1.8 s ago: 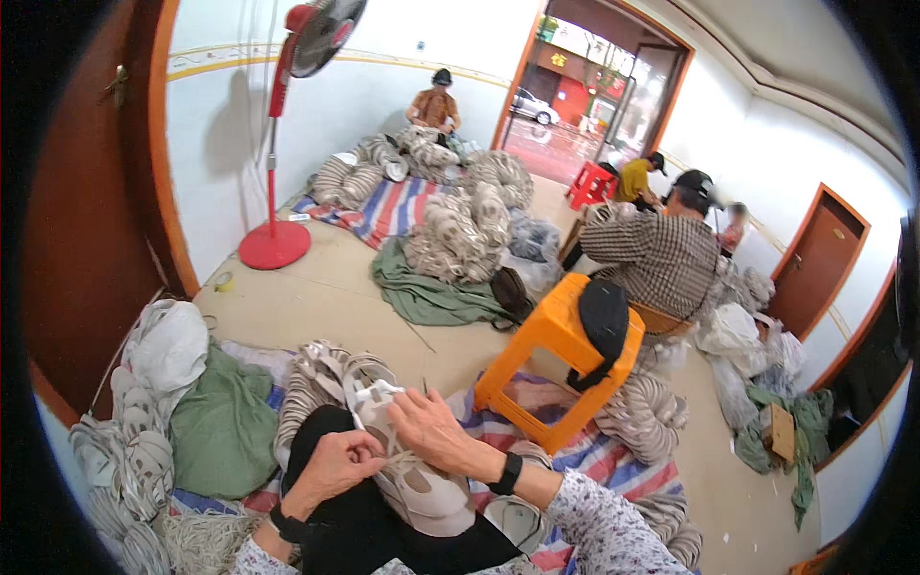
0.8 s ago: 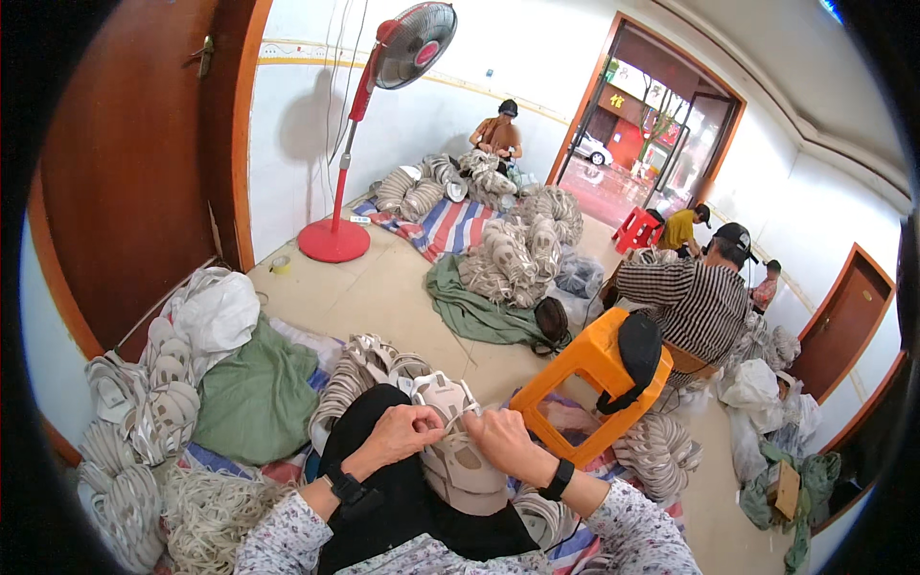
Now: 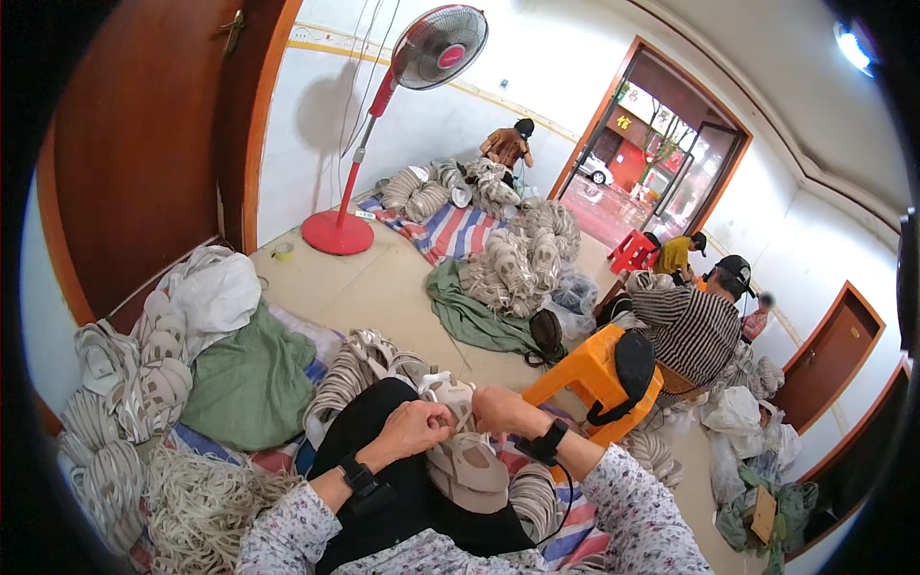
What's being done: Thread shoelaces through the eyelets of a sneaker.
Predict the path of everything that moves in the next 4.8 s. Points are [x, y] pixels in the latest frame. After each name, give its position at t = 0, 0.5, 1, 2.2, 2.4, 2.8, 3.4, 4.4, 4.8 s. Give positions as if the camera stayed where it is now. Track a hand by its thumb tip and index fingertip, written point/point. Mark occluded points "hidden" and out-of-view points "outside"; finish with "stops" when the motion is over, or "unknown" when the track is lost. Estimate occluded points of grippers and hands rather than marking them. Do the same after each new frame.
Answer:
beige sneaker upper: [460, 443] [463, 443] [467, 469] [463, 440] stops
flat white shoelace: [460, 424] [463, 423] hidden [449, 416] [441, 418] [441, 426] [435, 443] [455, 429] [456, 427]
left hand: [448, 430]/[445, 425] [448, 431]/[445, 427] [445, 426]/[446, 430] [429, 403]/[426, 429] [368, 403]/[373, 423] [230, 399]/[238, 417] [119, 391]/[121, 414] [429, 429]/[422, 438] [431, 427]/[423, 435]
right hand: [485, 425]/[485, 422] [481, 419]/[484, 419] [401, 383]/[403, 378] [478, 426]/[482, 421] [483, 424]/[489, 420] [490, 420]/[498, 426] [478, 429]/[491, 424] [476, 408]/[484, 410] [477, 406]/[488, 415]

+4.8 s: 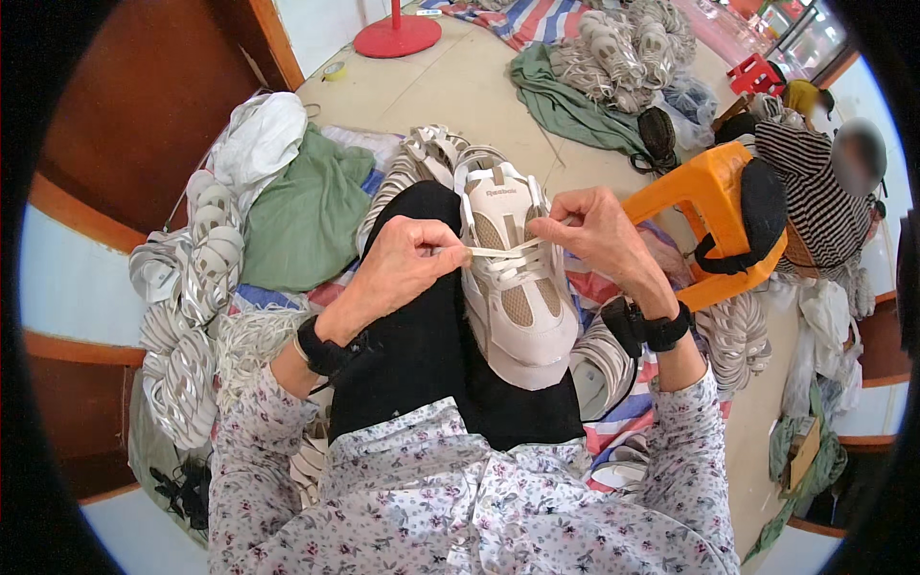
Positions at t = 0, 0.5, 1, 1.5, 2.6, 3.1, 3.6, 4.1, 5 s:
beige sneaker upper: [515, 273] [515, 273] [516, 272] [514, 275] [513, 285] [510, 300] [475, 411] [493, 405] [513, 270]
flat white shoelace: [506, 254] [508, 256] [515, 249] [510, 243] [454, 239] [505, 271] [465, 389] [490, 384] [507, 232]
left hand: [466, 256]/[458, 264] [449, 261]/[445, 266] [461, 238]/[445, 239] [362, 165]/[356, 196] [292, 213]/[291, 232] [149, 267]/[150, 278] [79, 326]/[82, 335] [72, 298]/[70, 285] [465, 244]/[463, 258]
right hand: [539, 225]/[557, 238] [561, 226]/[566, 238] [586, 237]/[583, 234] [576, 246]/[569, 239] [499, 264]/[498, 265] [837, 168]/[821, 136] [877, 262]/[873, 239] [869, 341]/[870, 325] [723, 343]/[716, 336]

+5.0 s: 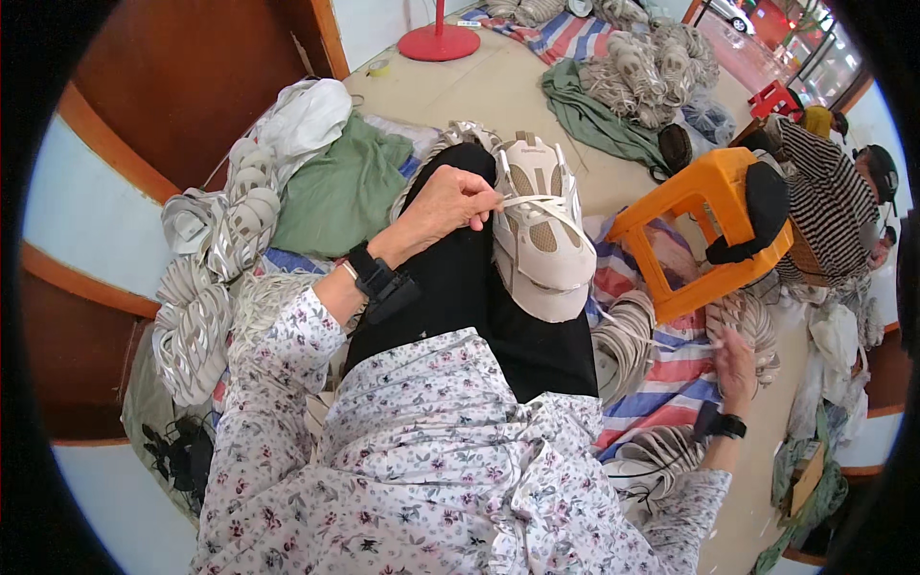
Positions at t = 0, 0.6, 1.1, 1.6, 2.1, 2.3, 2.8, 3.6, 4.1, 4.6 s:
beige sneaker upper: [540, 224] [542, 227] [542, 227] [543, 230] [537, 229] [540, 229] [539, 243] [549, 224] [547, 226] [541, 225]
flat white shoelace: [535, 204] [538, 210] [540, 213] [540, 217] [536, 219] [539, 216] [530, 228] [553, 206] [547, 207] [539, 208]
left hand: [500, 197]/[497, 211] [506, 204]/[496, 214] [505, 202]/[494, 204] [504, 207]/[491, 212] [504, 210]/[494, 211] [509, 204]/[498, 207] [491, 213]/[487, 224] [529, 212]/[526, 199] [525, 191]/[522, 185] [507, 210]/[499, 217]
right hand: [733, 334]/[726, 328] [634, 239]/[627, 247] [587, 197]/[585, 211] [582, 200]/[582, 205] [564, 203]/[565, 205] [568, 193]/[571, 189] [522, 206]/[518, 201] [628, 175]/[620, 165] [565, 181]/[568, 180] [656, 111]/[654, 112]

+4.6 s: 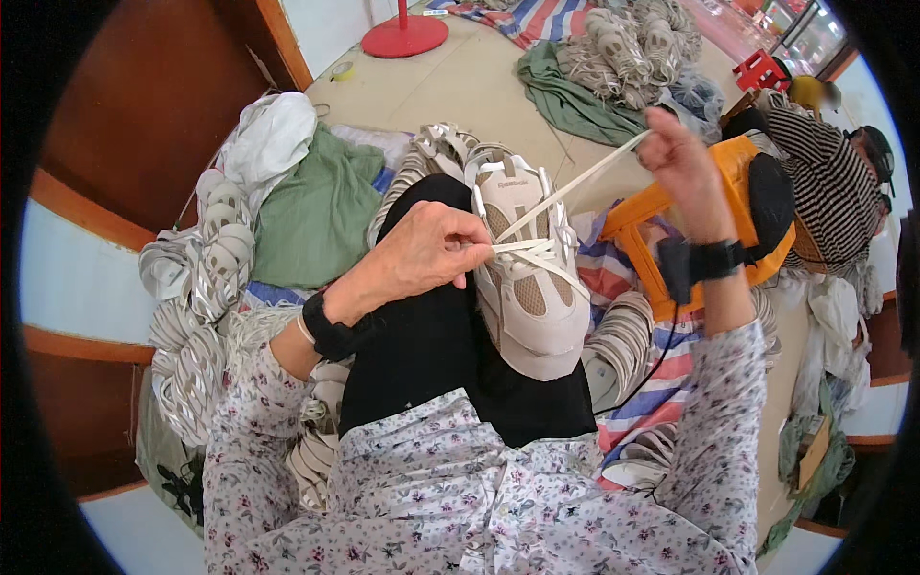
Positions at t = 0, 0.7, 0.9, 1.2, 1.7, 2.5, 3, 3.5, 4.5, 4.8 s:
beige sneaker upper: [526, 266] [534, 277] [528, 275] [513, 272] [489, 272] [507, 271] [531, 273] stops
flat white shoelace: [523, 241] [545, 231] [553, 235] [548, 244] [542, 252] [511, 221] [499, 223] [509, 227] [509, 230] [513, 237]
left hand: [486, 253]/[478, 260] [518, 239]/[527, 230] [539, 227]/[540, 220] [539, 229]/[543, 222] [536, 225]/[545, 218] [406, 198]/[407, 201] [415, 227]/[417, 226] [229, 256]/[228, 258] [321, 247]/[323, 216] [465, 261]/[474, 233]
right hand: [653, 112]/[651, 113] [752, 60]/[744, 52] [684, 125]/[681, 119] [573, 227]/[567, 227] [558, 237]/[557, 237] [533, 269]/[542, 249] [539, 240]/[538, 233] [564, 226]/[561, 222] [557, 206]/[557, 201] [549, 192]/[549, 197]

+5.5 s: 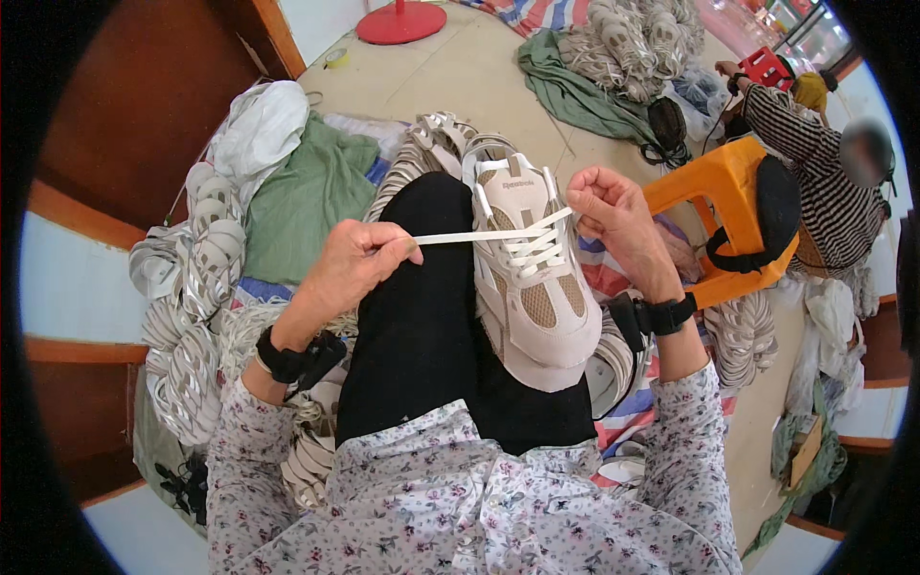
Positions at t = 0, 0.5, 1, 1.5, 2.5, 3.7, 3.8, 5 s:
beige sneaker upper: [532, 273] [530, 270] [530, 265] [529, 258] [526, 249] [524, 272] stops
flat white shoelace: [520, 236] [514, 228] [485, 190] [514, 235] [516, 288] [526, 240] [526, 239] [506, 254]
left hand: [409, 246]/[412, 262] [344, 193]/[336, 228] [201, 113]/[231, 114] [114, 231]/[127, 225] [93, 241]/[95, 216] [445, 216]/[457, 225] [445, 214]/[457, 225] [480, 248]/[467, 259]
right hand: [573, 196]/[573, 193] [553, 212]/[546, 209] [551, 226]/[550, 215] [713, 129]/[692, 110] [857, 334]/[858, 322] [573, 224]/[567, 222] [573, 224]/[567, 222] [524, 227]/[519, 222]

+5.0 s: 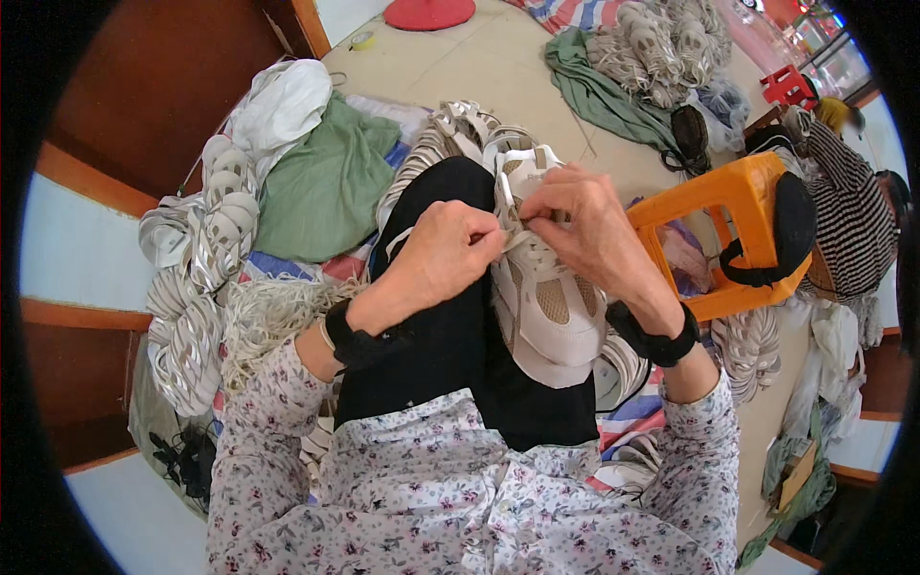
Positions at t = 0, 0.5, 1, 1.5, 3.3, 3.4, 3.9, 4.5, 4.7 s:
beige sneaker upper: [545, 270] [544, 272] [548, 275] [547, 276] [549, 273] [549, 271] [530, 269] [527, 272] [520, 277]
flat white shoelace: [526, 244] [525, 247] [511, 244] [516, 248] [573, 225] [579, 228] [559, 250] stops
left hand: [500, 235]/[485, 246] [490, 234]/[475, 249] [496, 249]/[493, 233] [506, 255]/[502, 248] [546, 223]/[559, 209] [555, 212]/[566, 200] [564, 221]/[569, 217] [560, 223]/[557, 217] [557, 225]/[558, 213]
right hand: [546, 217]/[541, 213] [531, 226]/[523, 221] [532, 233]/[528, 221] [544, 234]/[530, 217] [831, 93]/[827, 83] [744, 156]/[733, 144] [594, 236]/[591, 236] [587, 232]/[582, 232] [582, 234]/[577, 238]

